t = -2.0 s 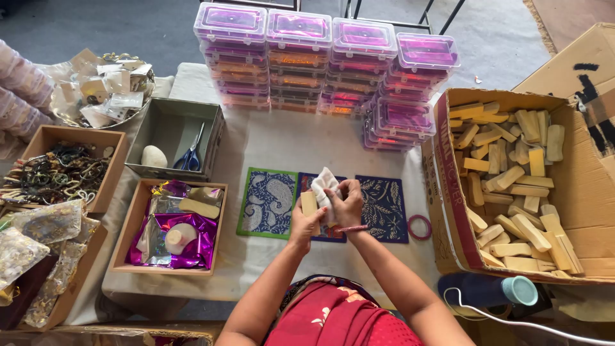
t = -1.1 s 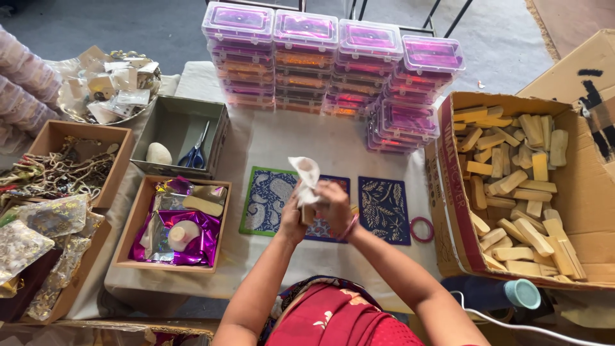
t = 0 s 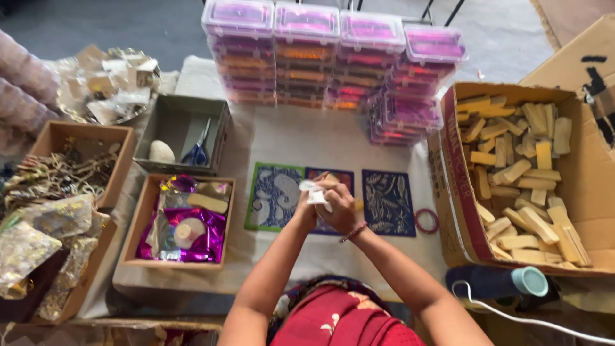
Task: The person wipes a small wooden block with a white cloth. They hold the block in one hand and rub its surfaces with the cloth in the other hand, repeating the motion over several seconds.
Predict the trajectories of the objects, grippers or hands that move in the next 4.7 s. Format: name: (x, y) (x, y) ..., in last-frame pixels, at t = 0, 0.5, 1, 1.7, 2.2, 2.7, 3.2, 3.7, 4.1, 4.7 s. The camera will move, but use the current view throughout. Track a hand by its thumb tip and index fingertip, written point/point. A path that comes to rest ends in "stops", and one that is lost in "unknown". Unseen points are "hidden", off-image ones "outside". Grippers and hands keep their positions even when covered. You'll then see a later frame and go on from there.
white cloth: (315, 194) (355, 205) (333, 206) (325, 204) (327, 184) (319, 206) (342, 186) (324, 204) (326, 200) (325, 207)
small pale wooden block: (328, 183) (311, 202) stops
small pale wooden block: (356, 206) (356, 206) (348, 197) (338, 187) (332, 209) (328, 193) (331, 205) (330, 201) (329, 197) (328, 193)
left hand: (319, 180)/(327, 174) (331, 210)/(335, 204) (330, 197)/(338, 197) (328, 192)/(339, 187) (310, 187)/(332, 188) (302, 185)/(321, 188) (301, 185)/(333, 189) (301, 184)/(330, 192) (300, 185)/(327, 190) (314, 189)/(328, 188)
right hand: (322, 191)/(330, 186) (351, 202)/(356, 198) (338, 197)/(340, 190) (329, 199)/(332, 190) (327, 192)/(329, 190) (322, 215)/(321, 203) (341, 198)/(343, 190) (326, 217)/(320, 212) (321, 216)/(318, 205) (328, 216)/(328, 206)

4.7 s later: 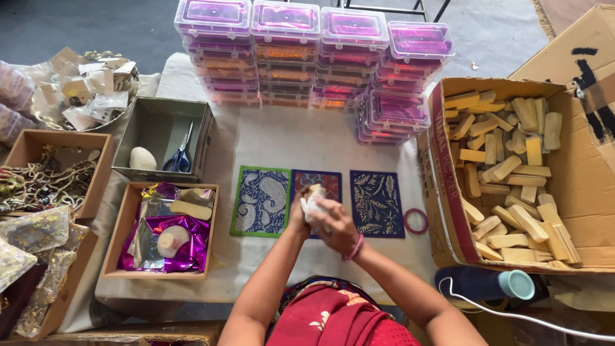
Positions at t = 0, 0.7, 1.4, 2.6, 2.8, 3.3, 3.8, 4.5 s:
white cloth: (313, 208) (338, 183) (340, 188) (334, 184) (320, 208) (316, 197) (330, 188) (320, 202)
small pale wooden block: (300, 205) (300, 205) (300, 205) (320, 213) (315, 200) (315, 216) (321, 214) (315, 217)
small pale wooden block: (315, 194) (321, 201) (326, 212) (324, 228) stops
left hand: (304, 189)/(318, 187) (319, 195)/(322, 192) (326, 199)/(330, 196) (324, 193)/(325, 186) (305, 186)/(313, 180) (296, 187)/(322, 189) (306, 187)/(329, 190) (302, 189)/(324, 194)
right hand: (316, 217)/(316, 207) (335, 188)/(339, 176) (343, 189)/(342, 182) (331, 189)/(335, 173) (317, 223)/(310, 208) (315, 210)/(309, 195) (326, 190)/(326, 177) (316, 214)/(313, 199)

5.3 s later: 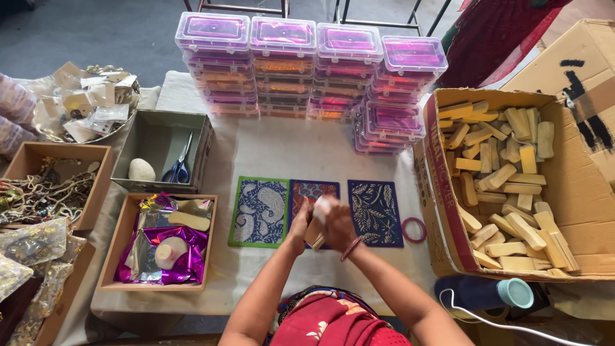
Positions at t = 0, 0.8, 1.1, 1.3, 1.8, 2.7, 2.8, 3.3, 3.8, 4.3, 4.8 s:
white cloth: (323, 208) (331, 195) (318, 217) (338, 200) (321, 224) (333, 196) (344, 193) (353, 201) (333, 204) (325, 195) (303, 233)
small pale wooden block: (314, 229) (318, 221) (319, 223) (320, 224) (321, 209) (322, 221) (326, 214) (305, 219) stops
small pale wooden block: (319, 240) (319, 240) (319, 240) (319, 240) (319, 240) (319, 240) (319, 240) (323, 231) (327, 223) (317, 214) (291, 200)
left hand: (305, 199)/(325, 203) (318, 204)/(324, 202) (317, 202)/(327, 206) (325, 207)/(330, 203) (312, 199)/(318, 193) (321, 203)/(329, 201) (327, 204)/(329, 198) (341, 252)/(340, 227) (323, 203)/(331, 197) (295, 193)/(321, 192) (284, 189)/(286, 185)
right hand: (316, 219)/(319, 204) (325, 201)/(326, 189) (319, 213)/(320, 202) (332, 203)/(338, 193) (318, 231)/(315, 225) (327, 205)/(326, 195) (341, 190)/(341, 182) (352, 197)/(352, 192) (327, 208)/(331, 198) (319, 203)/(318, 192) (300, 239)/(297, 231)

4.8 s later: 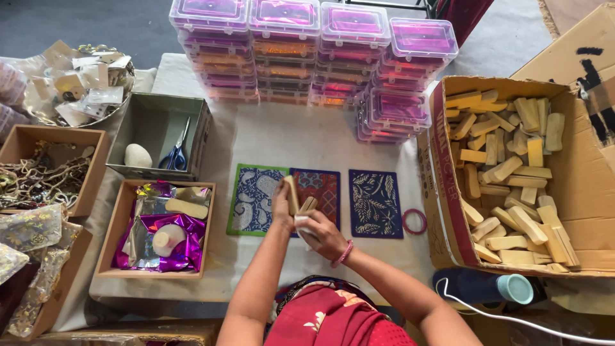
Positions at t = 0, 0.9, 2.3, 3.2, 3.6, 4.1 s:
white cloth: (303, 227) (334, 221) (317, 199) (325, 206) (318, 214) (321, 214)
small pale wooden block: (307, 208) (310, 204) (312, 222) (314, 222) (308, 224) hidden
small pale wooden block: (291, 195) (329, 212) (315, 224) (312, 217) (308, 221) hidden
left hand: (284, 182)/(287, 177) (326, 207)/(318, 198) (310, 198)/(323, 197) (317, 228)/(299, 197) (314, 231)/(294, 198) (314, 233)/(295, 199)
right hand: (300, 233)/(297, 225) (337, 201)/(328, 199) (307, 209)/(309, 195) (321, 212)/(319, 200) (310, 219)/(310, 209) (310, 228)/(306, 216)

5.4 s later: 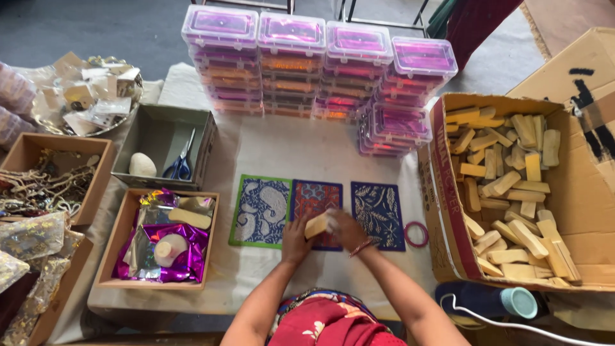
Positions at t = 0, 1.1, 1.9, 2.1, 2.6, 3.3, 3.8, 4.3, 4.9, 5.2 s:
white cloth: (332, 222) (343, 196) (329, 219) (336, 195) (332, 205) (335, 219) (324, 225) (328, 222) (318, 219) (343, 203)
small pale wooden block: (318, 229) (331, 228) (325, 206) (330, 227) (317, 215) (307, 202) (311, 212) (303, 217) (316, 218) (324, 219)
small pale wooden block: (317, 224) (329, 223) (331, 205) (326, 223) (322, 214) (315, 207) (316, 213) (313, 225) (319, 236) (323, 243)
left hand: (315, 238)/(308, 209) (325, 216)/(333, 211) (316, 212)/(324, 198) (320, 213)/(329, 202) (314, 206)/(323, 194) (308, 202)/(290, 187) (305, 208)/(311, 206) (301, 209)/(306, 211) (316, 209)/(324, 202) (319, 210)/(326, 204)
right hand: (328, 224)/(327, 213) (340, 188)/(341, 182) (311, 240)/(309, 231) (327, 200)/(330, 189) (322, 214)/(325, 205) (328, 215)/(332, 200) (318, 222)/(319, 212) (323, 217)/(326, 207) (319, 218)/(323, 208) (339, 196)/(341, 194)

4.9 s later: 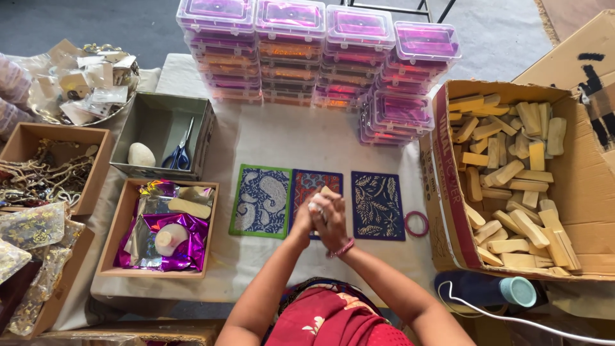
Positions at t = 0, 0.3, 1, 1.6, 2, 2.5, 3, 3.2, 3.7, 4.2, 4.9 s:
white cloth: (315, 207) (341, 191) (335, 189) (335, 201) (344, 196) (332, 205) (317, 213) (345, 194) (341, 193) (320, 211) (328, 193)
small pale wooden block: (314, 206) (321, 207) (321, 213) (321, 206) (323, 204) (319, 203) (324, 209) (326, 211) (320, 209) (303, 196) (299, 199)
left hand: (313, 197)/(322, 189) (316, 197)/(324, 192) (318, 198)/(329, 194) (314, 197)/(318, 186) (320, 196)/(326, 192) (312, 194)/(323, 196) (313, 196)/(323, 196) (322, 200)/(328, 196) (313, 198)/(324, 199) (305, 204)/(297, 191) (313, 201)/(318, 192)
right hand: (316, 206)/(320, 196) (337, 183)/(338, 181) (328, 191)/(333, 179) (330, 199)/(338, 186) (340, 193)/(348, 180) (332, 208)/(338, 195) (312, 219)/(317, 202) (341, 190)/(346, 179) (339, 197)/(340, 188) (316, 216)/(326, 195) (321, 202)/(325, 189)

